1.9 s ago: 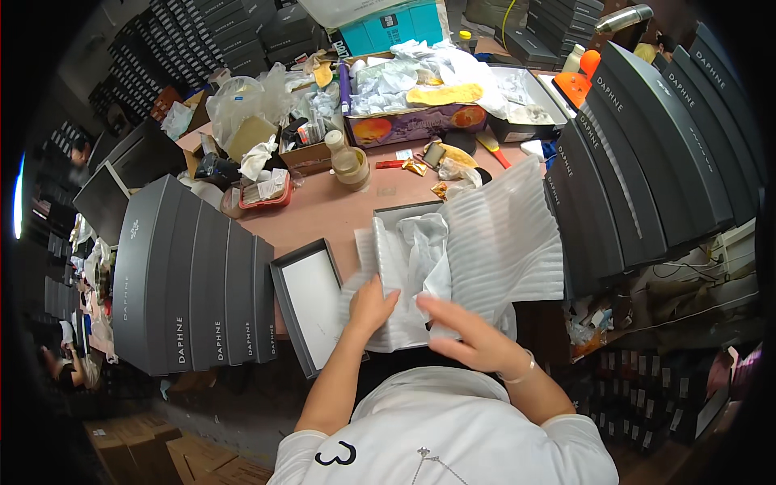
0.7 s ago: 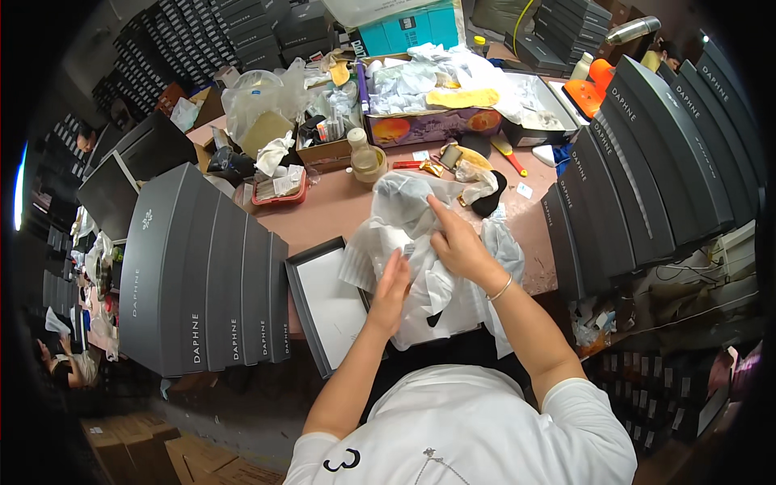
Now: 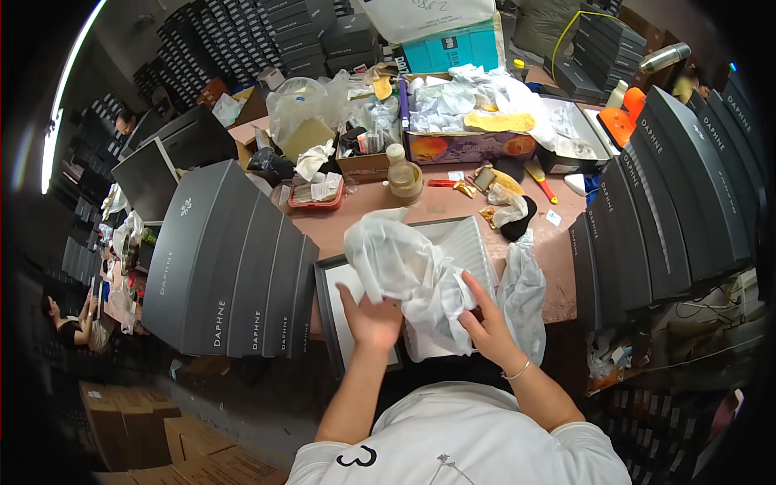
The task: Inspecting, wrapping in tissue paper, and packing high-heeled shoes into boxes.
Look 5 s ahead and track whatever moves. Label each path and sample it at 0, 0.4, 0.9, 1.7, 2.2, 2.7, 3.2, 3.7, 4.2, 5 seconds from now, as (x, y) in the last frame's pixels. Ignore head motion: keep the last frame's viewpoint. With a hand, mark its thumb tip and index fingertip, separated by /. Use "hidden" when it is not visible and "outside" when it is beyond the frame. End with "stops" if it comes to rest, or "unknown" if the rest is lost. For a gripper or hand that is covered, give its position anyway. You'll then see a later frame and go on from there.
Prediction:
black pointed high-heeled shoe: hidden (406, 299) (471, 262) (413, 307) (407, 328) (402, 327) (410, 338) (405, 334) (387, 316) (405, 356)
white tissue shoe bag: (407, 273) (400, 288) (364, 271) (347, 268) stops
crumpled paper stuffing ball: hidden hidden hidden (411, 288) (410, 300) (410, 311) (410, 323) (436, 269) stops
left hand: (362, 280)/(384, 263) (333, 230)/(348, 230) (196, 223)/(209, 220) (385, 293)/(426, 299) (375, 326)/(412, 314) (369, 323)/(404, 310) (374, 323)/(411, 323) (365, 318)/(407, 319) (354, 310)/(391, 302) (375, 301)/(381, 296)
right hand: (456, 315)/(462, 274) (453, 332)/(453, 294) (508, 258)/(503, 247) (428, 286)/(432, 257) (411, 332)/(398, 290) (399, 330)/(399, 272) (408, 338)/(405, 282) (401, 323)/(401, 317) (393, 321)/(397, 303) (374, 360)/(381, 338)

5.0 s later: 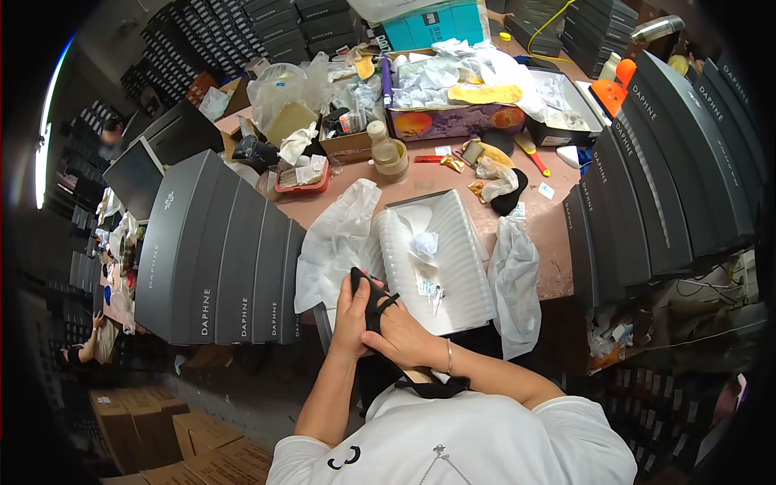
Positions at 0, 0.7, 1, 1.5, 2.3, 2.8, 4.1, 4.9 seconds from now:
black pointed high-heeled shoe: (394, 337) (400, 348) (390, 333) (388, 322) (392, 314) (396, 310) (381, 308) (386, 312)
crumpled paper stuffing ball: (424, 246) (424, 246) (424, 246) (424, 246) (424, 246) (424, 246) (394, 299) (382, 287)
white curved toe insert: (423, 263) (423, 263) (410, 267) (365, 288) (364, 294) hidden (354, 281) (378, 276)
left hand: (361, 281)/(368, 276) (357, 291)/(387, 284) (348, 316)/(389, 306) (380, 313)/(389, 309) (379, 303)/(396, 303) (385, 297)/(389, 287) (357, 293)/(385, 296) (373, 298)/(395, 300)
right hand: (361, 342)/(370, 318) (428, 315)/(419, 305) (431, 286)/(432, 281) (413, 262)/(420, 248) (417, 223)/(411, 215) (404, 320)/(399, 302) (402, 302)/(392, 280) (389, 296)/(388, 248)

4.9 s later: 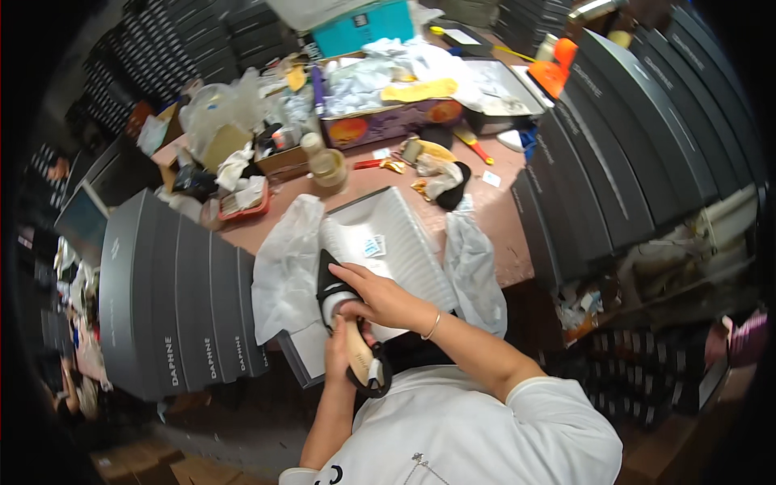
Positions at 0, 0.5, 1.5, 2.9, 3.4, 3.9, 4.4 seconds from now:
black pointed high-heeled shoe: (349, 326) (292, 302) stops
black pointed high-heeled shoe: hidden hidden hidden (454, 177) (366, 314) (366, 328) (359, 328)
white tissue shoe bag: (473, 267) (469, 268) (416, 269) (384, 239) (375, 231) stops
crumpled paper stuffing ball: hidden hidden hidden (479, 195) (365, 287) hidden hidden
left hand: (334, 315)/(356, 312) (387, 295)/(376, 272) (373, 329)/(368, 287) (403, 292)/(394, 262) (334, 289)/(386, 293) (320, 313)/(369, 295) (315, 315)/(362, 294)
right hand: (349, 311)/(340, 263) (473, 262)/(482, 232) (388, 273)/(401, 232) (482, 209)/(486, 189) (383, 302)/(368, 277) (356, 320)/(340, 298) (356, 329)/(343, 303)

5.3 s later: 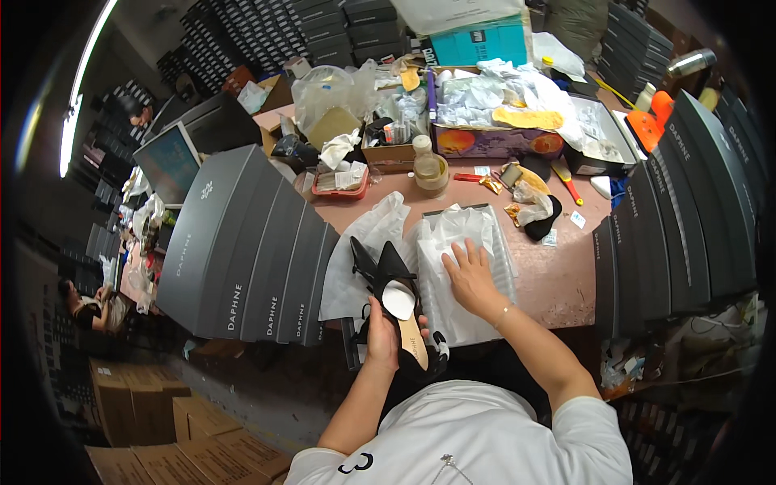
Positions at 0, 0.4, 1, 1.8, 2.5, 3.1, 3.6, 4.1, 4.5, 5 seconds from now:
black pointed high-heeled shoe: (404, 314) (404, 313) (403, 307) (420, 364) (426, 361) (436, 345) (419, 340) (414, 342) (414, 327) (417, 327)
white curved toe insert: (398, 299) (421, 316) (463, 247) (463, 247) (463, 247) (468, 243) (419, 326) (412, 319) (407, 305) (413, 300)
left hand: (369, 295)/(410, 295) (374, 297)/(412, 299) (360, 304)/(384, 286) (406, 303)/(409, 287) (397, 301)/(406, 286) (416, 325)/(431, 314) (415, 317)/(420, 313) (418, 327)/(430, 326) (385, 304)/(421, 305) (396, 303)/(428, 312)
right hand: (446, 279)/(444, 256) (437, 316)/(441, 310) (380, 320)/(394, 313) (414, 401)/(409, 357) (393, 373)/(412, 360) (472, 258)/(470, 240) (443, 344)/(433, 324) (468, 272)/(453, 259) (445, 307)/(446, 294) (468, 267)/(454, 249)

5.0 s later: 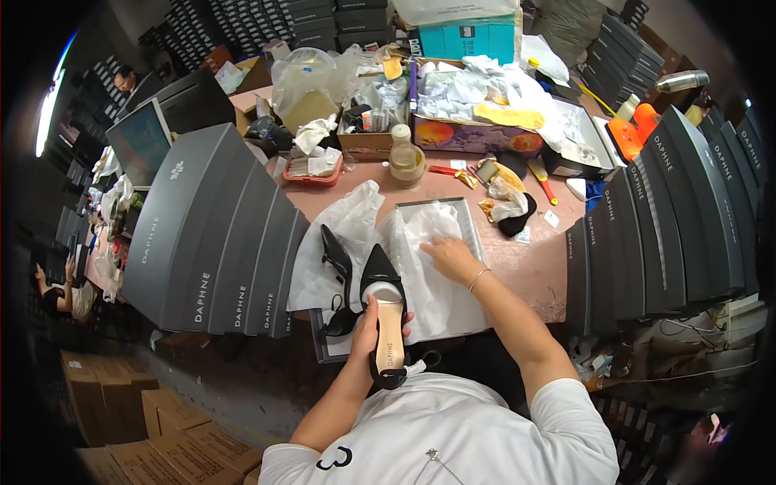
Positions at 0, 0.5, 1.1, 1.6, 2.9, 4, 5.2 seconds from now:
black pointed high-heeled shoe: (339, 278) (339, 278) (339, 278) (339, 278) (355, 288) (378, 317) (477, 265)
black pointed high-heeled shoe: (387, 320) (389, 318) (385, 307) (408, 291) (414, 284) (445, 302) (508, 272)
white tissue shoe bag: (335, 246) (335, 246) (335, 246) (335, 246) (335, 246) (335, 246) (343, 219)
crumpled paper stuffing ball: (434, 250) (384, 302) (384, 294) (398, 260) hidden hidden hidden
white curved toe insert: (383, 292) (382, 290) (385, 289) (399, 254) hidden hidden hidden
left hand: (366, 296)/(398, 305) (368, 298)/(395, 299) (366, 289)/(410, 294) (394, 266)/(436, 272) (360, 295)/(376, 290) (366, 295)/(392, 284) (354, 170)/(339, 182)
right hand: (438, 260)/(424, 242) (390, 321)/(392, 304) (398, 307)/(407, 237) (411, 383)/(417, 347) (419, 304)/(429, 304) (454, 282)/(441, 283) (517, 319)/(480, 289)

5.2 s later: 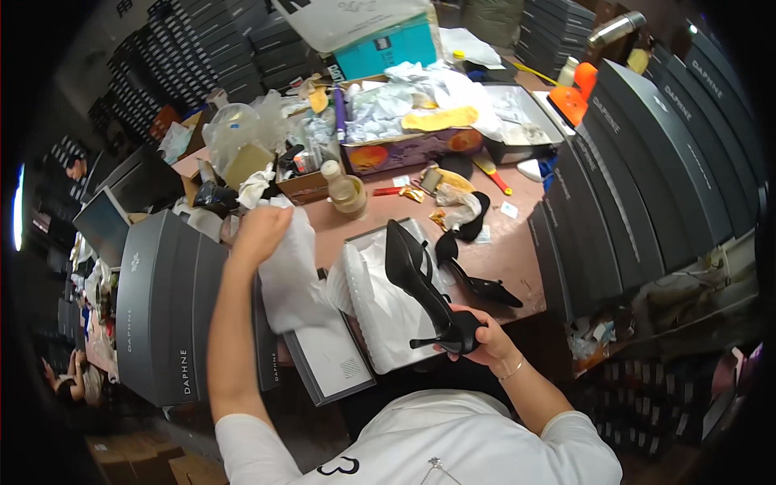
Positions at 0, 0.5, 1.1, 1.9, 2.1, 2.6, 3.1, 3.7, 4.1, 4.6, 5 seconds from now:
black pointed high-heeled shoe: (424, 291) (424, 340) (380, 371) (349, 349) hidden hidden hidden hidden hidden hidden hidden
black pointed high-heeled shoe: (475, 278) (475, 278) (475, 278) (475, 278) (475, 278) (475, 278) (475, 278) (480, 292) (452, 335) (430, 404) (414, 399)
white tissue shoe bag: (291, 269) (321, 257) (327, 294) (353, 327) (279, 309) (501, 308) (378, 299) hidden hidden hidden hidden
white tissue shoe bag: (386, 291) (386, 291) (386, 291) (386, 291) (386, 291) (390, 296) (417, 147) (390, 273) stops
left hand: (291, 218)/(282, 232) (294, 277)/(283, 278) (328, 361)/(331, 340) (312, 352)/(322, 331) (279, 344)/(278, 327) (400, 265)/(390, 252) (356, 214)/(355, 214) (447, 336)/(441, 301) (442, 376)/(432, 352) (429, 409)/(425, 347) (426, 407)/(423, 345)
right hand: (482, 334)/(440, 308) (507, 374)/(447, 337) (425, 357)/(391, 355) (350, 355)/(349, 315) (394, 354)/(375, 331) (506, 321)/(497, 299) (391, 325)/(396, 308) (477, 347)/(478, 319) (515, 333)/(518, 265) (447, 348)/(425, 368) (439, 338)/(413, 344)

